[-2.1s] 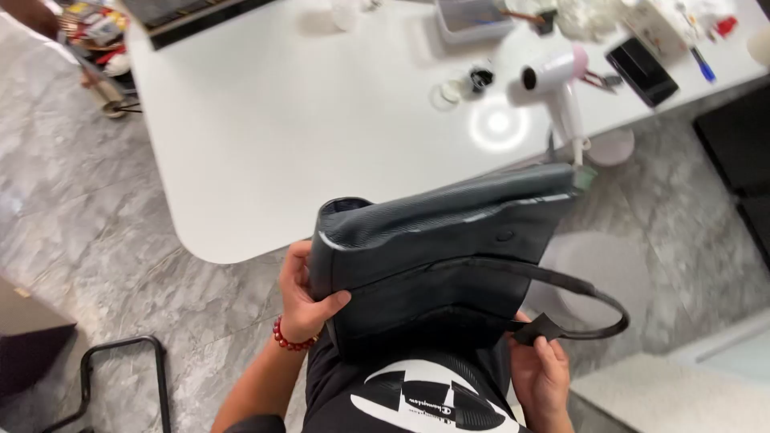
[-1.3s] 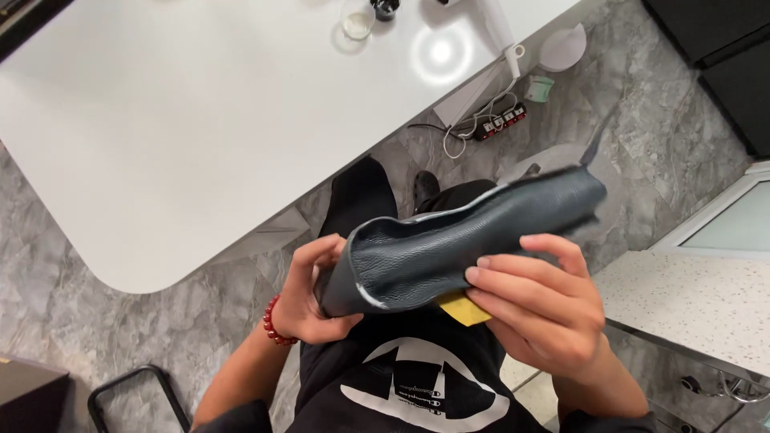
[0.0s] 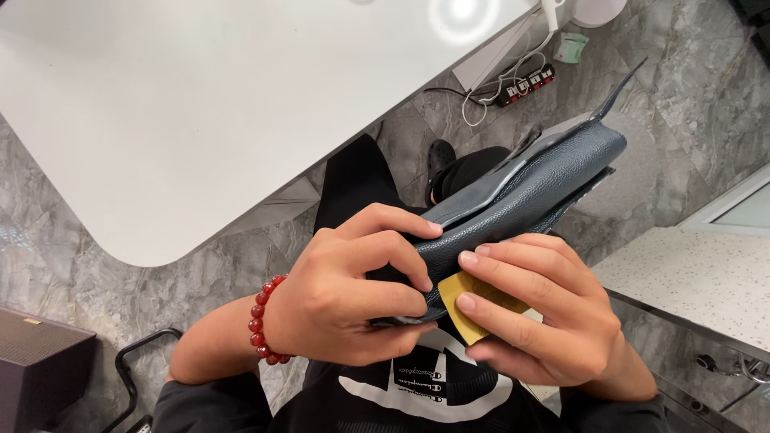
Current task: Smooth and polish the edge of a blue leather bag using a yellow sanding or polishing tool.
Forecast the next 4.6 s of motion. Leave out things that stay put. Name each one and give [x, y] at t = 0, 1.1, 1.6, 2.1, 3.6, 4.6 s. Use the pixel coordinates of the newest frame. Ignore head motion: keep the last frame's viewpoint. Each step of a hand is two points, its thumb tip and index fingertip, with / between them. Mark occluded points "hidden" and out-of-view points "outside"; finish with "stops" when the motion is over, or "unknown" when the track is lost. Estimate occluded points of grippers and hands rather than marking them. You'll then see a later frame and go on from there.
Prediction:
blue leather bag: [499, 210] [485, 214] [489, 223] [521, 235] [552, 237] [555, 239]
yellow and black sandpaper piece: [469, 303] [446, 303] [466, 308] [503, 315] [544, 321] [509, 325]
left hand: [428, 319]/[415, 308] [413, 327]/[407, 318] [412, 332]/[408, 322] [447, 347]/[445, 335] [443, 330]/[453, 314] [450, 338]/[459, 320]
right hand: [461, 346]/[465, 291] [452, 322]/[456, 303] [453, 343]/[479, 310] [496, 314]/[516, 315] [545, 309]/[574, 309] [499, 324]/[514, 312]

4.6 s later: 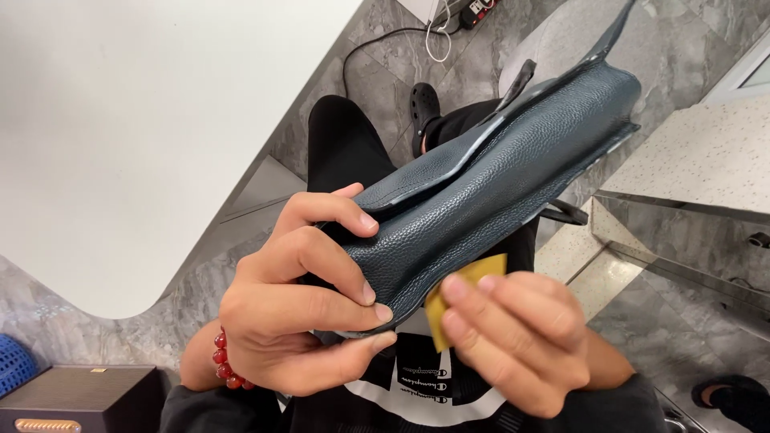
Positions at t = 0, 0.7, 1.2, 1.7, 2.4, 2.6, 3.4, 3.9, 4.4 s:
blue leather bag: [479, 195] [464, 190] [459, 192] [443, 193] [450, 195] [454, 199] [454, 186] [450, 189] [443, 193]
yellow and black sandpaper piece: [463, 298] [523, 271] [547, 298] [509, 279] [455, 305] [463, 297] [525, 300] [445, 305] [456, 300]
left hand: [383, 338]/[378, 320] [374, 330]/[370, 316] [381, 320]/[375, 310] [384, 328]/[375, 321] [385, 338]/[374, 328] [378, 346]/[370, 331] [380, 335]/[373, 320] [381, 342]/[369, 328] [375, 346]/[363, 332]
right hand: [455, 299]/[463, 285] [526, 277]/[524, 265] [535, 296]/[556, 305] [514, 278]/[525, 290] [452, 306]/[448, 292] [470, 289]/[462, 289] [500, 283]/[537, 297] [440, 299]/[441, 281] [452, 291]/[455, 270]

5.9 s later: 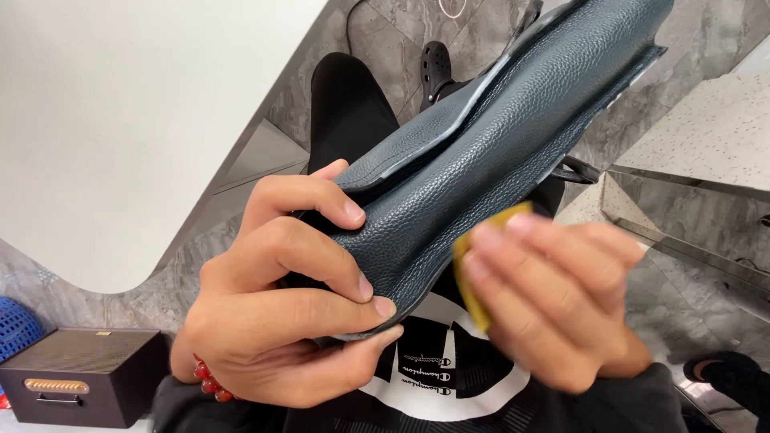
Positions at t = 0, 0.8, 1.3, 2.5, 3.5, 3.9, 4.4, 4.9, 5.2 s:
blue leather bag: [487, 150] [486, 147] [480, 159] [467, 150] [462, 183] stops
yellow and black sandpaper piece: [485, 262] [486, 247] [481, 292] [454, 300] [515, 292] [487, 309] [479, 306] [451, 331] [441, 351]
left hand: [391, 331]/[380, 316] [390, 332]/[379, 317] [390, 338]/[376, 319] [376, 320]/[369, 304] [390, 363]/[377, 359] [401, 359]/[379, 355] [404, 355]/[388, 348] [402, 354]/[381, 348] [402, 351]/[380, 342]
right hand: [449, 285]/[459, 269] [460, 261]/[464, 244] [453, 266]/[481, 254] [435, 262]/[448, 250] [483, 294]/[501, 290] [464, 307]/[482, 302] [453, 302]/[470, 300] [434, 334]/[446, 320] [427, 353]/[436, 338]

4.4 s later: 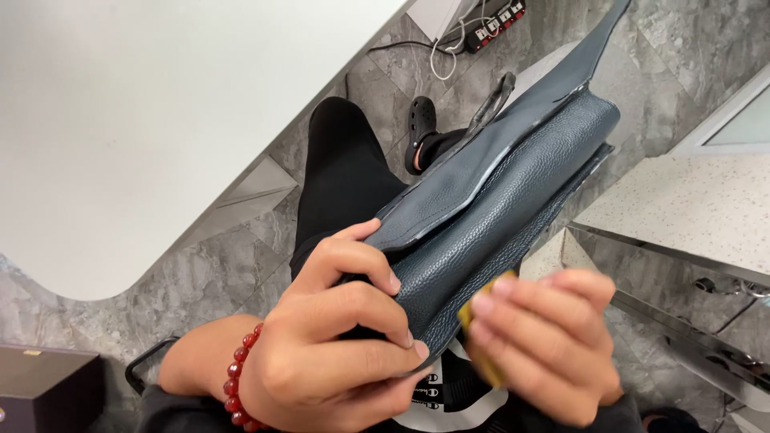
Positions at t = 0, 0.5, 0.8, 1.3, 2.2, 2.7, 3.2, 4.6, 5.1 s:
blue leather bag: [484, 214] [480, 215] [484, 214] [489, 205] [489, 208] [486, 209] [494, 208] [479, 196] [468, 191]
yellow and black sandpaper piece: [485, 325] [463, 346] [453, 365] [456, 358] [481, 325] [541, 313] [474, 320] [538, 283] [473, 303]
left hand: [422, 366]/[412, 358] [419, 366]/[403, 358] [418, 363]/[403, 352] [422, 352]/[405, 345] [413, 361]/[400, 348] [397, 367]/[387, 349] [403, 376]/[394, 358] [422, 321]/[407, 293] [422, 312]/[404, 299]
right hand: [460, 320]/[478, 319] [446, 348]/[459, 336] [439, 366]/[451, 352] [449, 347]/[455, 344] [457, 330]/[469, 321] [519, 296]/[532, 291] [463, 329]/[464, 327] [507, 269]/[515, 258] [455, 297]/[465, 288]

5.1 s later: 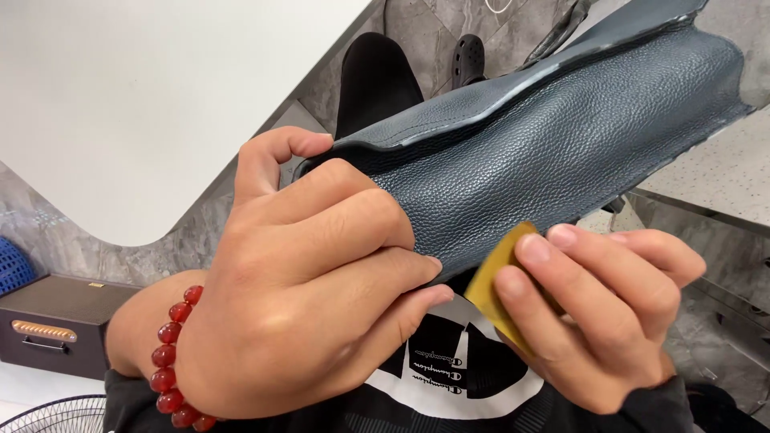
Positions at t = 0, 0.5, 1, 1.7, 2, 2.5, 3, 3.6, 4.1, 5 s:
blue leather bag: [517, 150] [509, 143] [510, 149] [511, 141] [511, 147] [500, 150] [489, 149] [490, 153] [490, 152] [490, 163]
yellow and black sandpaper piece: [505, 286] [495, 274] [491, 272] [521, 256] [525, 253] [511, 273] [487, 278] [513, 260] [501, 271] [503, 296]
left hand: [445, 293]/[426, 276] [449, 298]/[426, 278] [438, 303]/[419, 276] [439, 298]/[418, 267] [433, 302]/[418, 273] [426, 314]/[411, 275] [421, 316]/[406, 283] [427, 313]/[409, 286] [426, 307]/[411, 283] [418, 325]/[405, 300]
right hand: [485, 277]/[499, 268] [467, 274]/[477, 253] [482, 265]/[483, 251] [456, 274]/[478, 245] [466, 256]/[485, 226] [450, 274]/[467, 245] [438, 275]/[451, 250] [467, 282]/[471, 261] [453, 278]/[462, 248] [487, 278]/[488, 275]

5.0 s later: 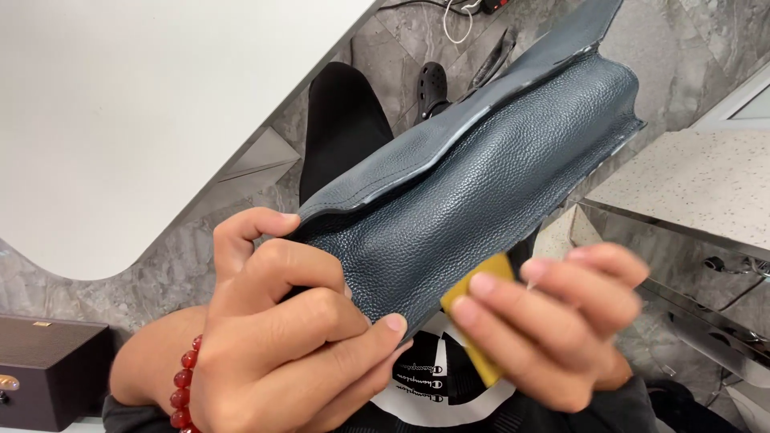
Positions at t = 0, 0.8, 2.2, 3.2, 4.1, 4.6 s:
blue leather bag: [463, 192] [458, 204] [457, 199] [456, 205] [454, 206] [456, 198]
yellow and black sandpaper piece: [479, 313] [492, 311] [484, 312] [481, 312] [485, 318] [553, 325]
left hand: [402, 347]/[389, 324] [399, 371]/[397, 350] [399, 350]/[393, 337] [405, 370]/[395, 349] [415, 364]/[400, 350] [405, 343]/[390, 328]
right hand: [464, 295]/[465, 293] [457, 338]/[465, 336] [457, 340]/[451, 314] [466, 349]/[476, 335] [461, 345]/[474, 334] [551, 332]/[598, 336]

